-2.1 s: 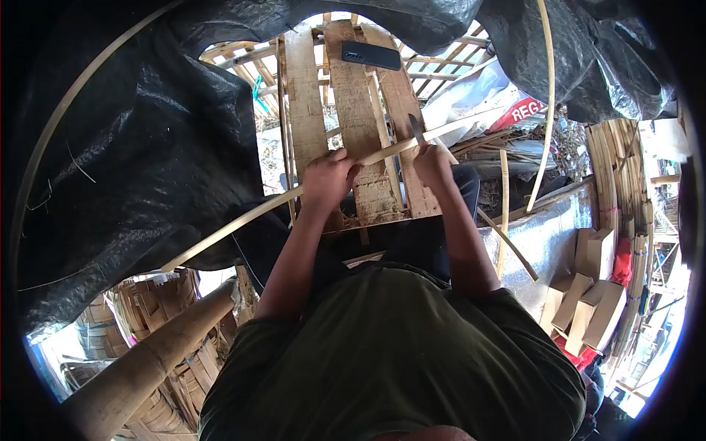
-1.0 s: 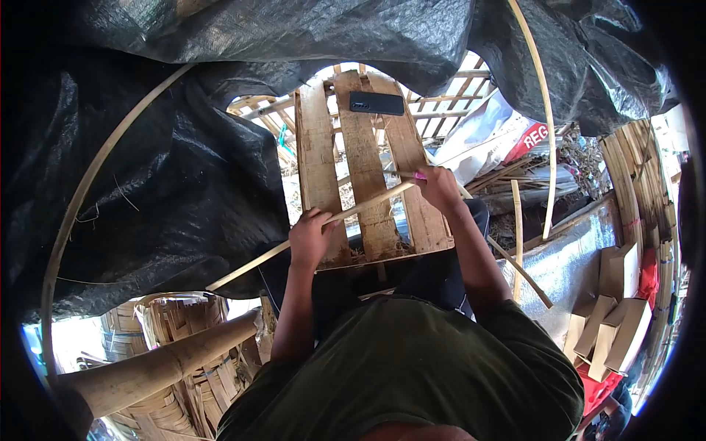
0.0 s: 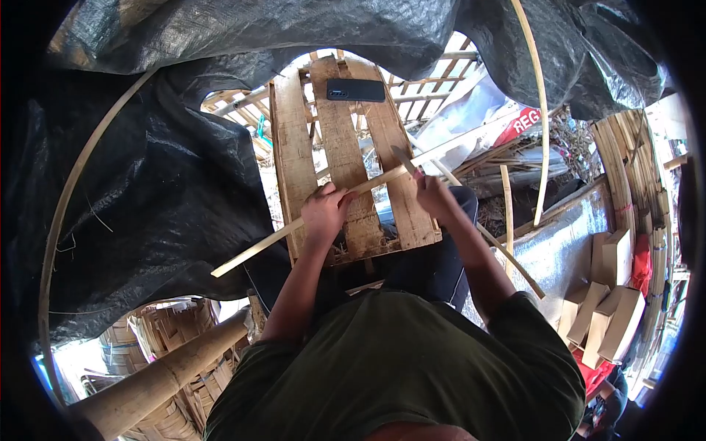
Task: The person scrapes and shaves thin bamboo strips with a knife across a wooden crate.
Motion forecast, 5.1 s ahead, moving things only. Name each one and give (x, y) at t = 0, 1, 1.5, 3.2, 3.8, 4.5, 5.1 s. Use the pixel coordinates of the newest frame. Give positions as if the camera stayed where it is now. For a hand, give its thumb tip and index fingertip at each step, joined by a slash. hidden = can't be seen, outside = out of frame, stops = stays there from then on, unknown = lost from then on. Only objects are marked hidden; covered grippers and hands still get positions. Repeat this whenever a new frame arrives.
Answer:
knife with pink handle: (410, 166) (435, 173) (466, 147) (390, 177) (392, 181) (389, 182) (403, 180)
right hand: (417, 176)/(423, 185) (435, 174)/(437, 184) (434, 168)/(430, 175) (394, 191)/(392, 207) (397, 194)/(389, 205) (392, 191)/(392, 209) (408, 171)/(405, 186)

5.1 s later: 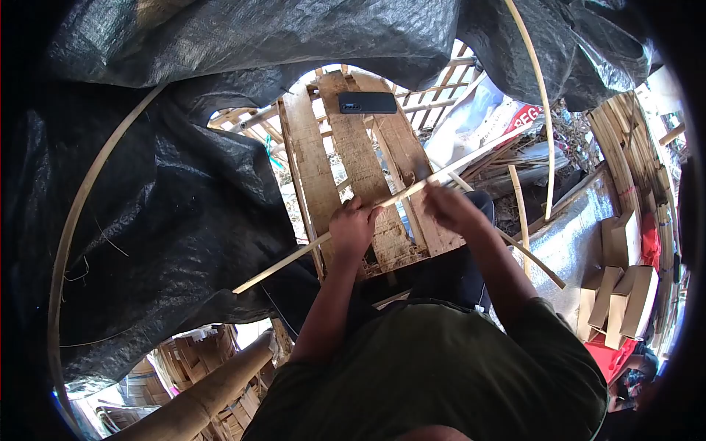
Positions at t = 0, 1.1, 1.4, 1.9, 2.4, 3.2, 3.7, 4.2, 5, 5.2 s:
long thin bamboo strip: (386, 204) (387, 205) (390, 203) (398, 206) (374, 237) (380, 221) stops
knife with pink handle: (427, 187) (399, 164) (415, 143) (455, 178) (443, 196) (470, 161) (479, 157) (484, 160) (459, 170) (462, 170)
left hand: (381, 210)/(371, 206) (382, 211)/(371, 206) (382, 212)/(369, 207) (375, 216)/(368, 212) (328, 255)/(325, 251) (378, 229)/(372, 221) stops
right hand: (430, 178)/(429, 193) (392, 185)/(399, 193) (405, 148)/(409, 151) (443, 193)/(444, 198) (445, 207)/(457, 182) (477, 176)/(476, 176) (483, 165)/(484, 170) (488, 165)/(485, 179) (471, 172)/(469, 182) (467, 175)/(466, 185)

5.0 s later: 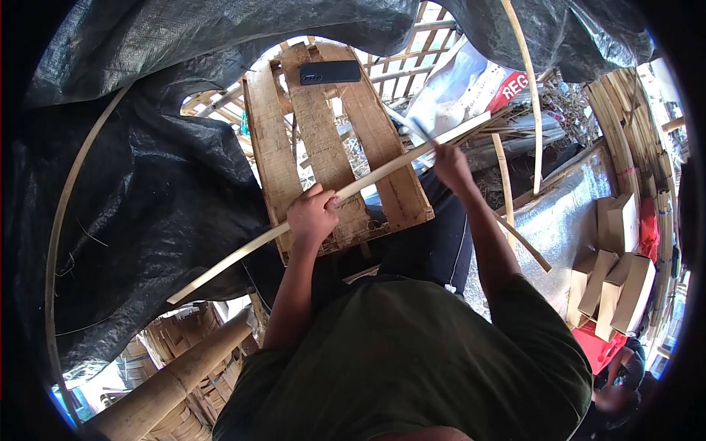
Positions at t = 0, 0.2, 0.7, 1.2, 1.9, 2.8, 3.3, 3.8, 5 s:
knife with pink handle: (428, 139) (431, 138) (428, 137) (420, 143) (449, 144) (448, 122) (416, 137) (435, 137) (442, 128)
right hand: (440, 140)/(441, 151) (435, 144)/(437, 155) (435, 142)/(434, 162) (428, 149)/(427, 169) (448, 137)/(447, 153) (451, 123)/(461, 142) (423, 135)/(428, 148) (442, 142)/(442, 156) (444, 135)/(445, 147)

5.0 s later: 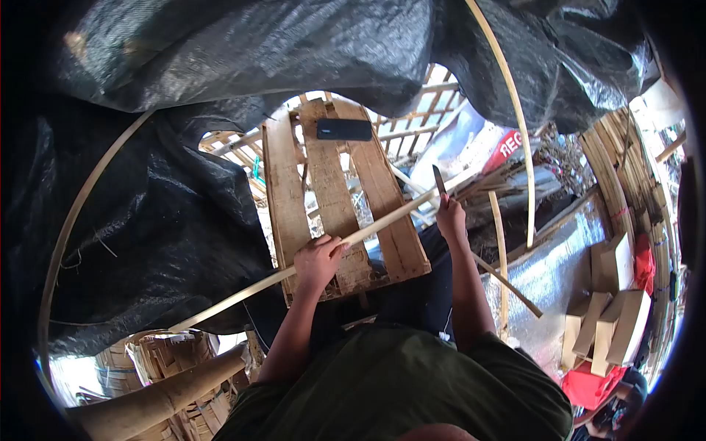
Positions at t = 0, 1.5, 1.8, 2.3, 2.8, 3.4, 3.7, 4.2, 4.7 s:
long thin bamboo strip: (336, 247) (323, 257) (324, 255) (329, 252) (329, 252) (329, 251) (331, 252) (322, 259) (338, 259)
knife with pink handle: (441, 187) (405, 194) (405, 197) (421, 195) (440, 180) (445, 183) (419, 195) (477, 189) (459, 195)
right hand: (443, 194)/(443, 205) (411, 199)/(417, 195) (413, 199)/(420, 204) (420, 196)/(427, 202) (441, 185)/(448, 192) (435, 191)/(440, 200) (420, 197)/(426, 210) (470, 192)/(472, 210) (450, 210)/(471, 188)

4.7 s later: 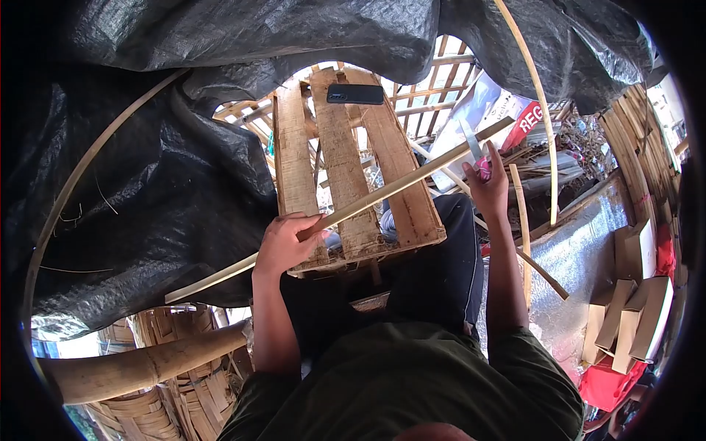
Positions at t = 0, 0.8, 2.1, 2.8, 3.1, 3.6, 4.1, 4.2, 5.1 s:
long thin bamboo strip: (342, 214) (353, 165) (373, 199) (506, 209) (455, 211) (419, 216) (590, 166) (605, 180) (642, 200)
knife with pink handle: (475, 150) (500, 172) (383, 209) (544, 209) (500, 207) (506, 219) (608, 237) (620, 227) (644, 177)
left hand: (327, 233)/(322, 216) (372, 166)/(368, 181) (355, 108)/(379, 103) (416, 257)/(425, 203) (329, 225)/(338, 207) (245, 174)/(263, 143) (382, 236)/(426, 195) (435, 253)/(479, 219) (504, 238)/(503, 164)
right hand: (466, 165)/(488, 143) (489, 165)/(480, 158) (338, 232)/(342, 223) (484, 193)/(490, 210) (480, 198)/(481, 180) (503, 237)/(506, 232) (594, 242)/(588, 255) (611, 226)/(607, 237) (654, 193)/(658, 189)

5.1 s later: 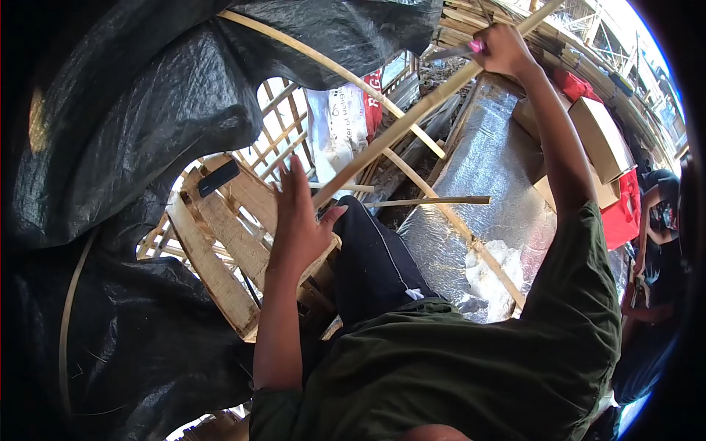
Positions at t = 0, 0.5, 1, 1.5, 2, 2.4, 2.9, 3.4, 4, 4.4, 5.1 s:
long thin bamboo strip: (474, 68) (435, 89) (503, 93) (427, 129) (306, 243) (272, 266) (241, 277) (248, 290) (257, 296) (255, 296) (256, 319)
knife with pink handle: (459, 51) (495, 12) (492, 71) (472, 144) (358, 180) (334, 186) (342, 204) (309, 235) (264, 236) (234, 249) (240, 246)
left hand: (343, 206)/(294, 159) (392, 167)/(397, 158) (440, 191)/(441, 162) (326, 219)/(310, 167) (248, 338)/(245, 329) (234, 390)/(241, 387) (239, 313)/(248, 318) (249, 270)/(251, 276) (254, 259)/(253, 257) (253, 281)/(250, 277) (259, 321)/(258, 317)
right hand: (479, 52)/(482, 46) (500, 4)/(505, 17) (494, 88)/(491, 86) (485, 142)/(480, 143) (368, 162)/(355, 162) (341, 173)/(313, 172) (352, 199)/(335, 199) (322, 230)/(320, 230) (280, 246)/(288, 240) (246, 251)/(247, 247) (246, 251)/(249, 244)

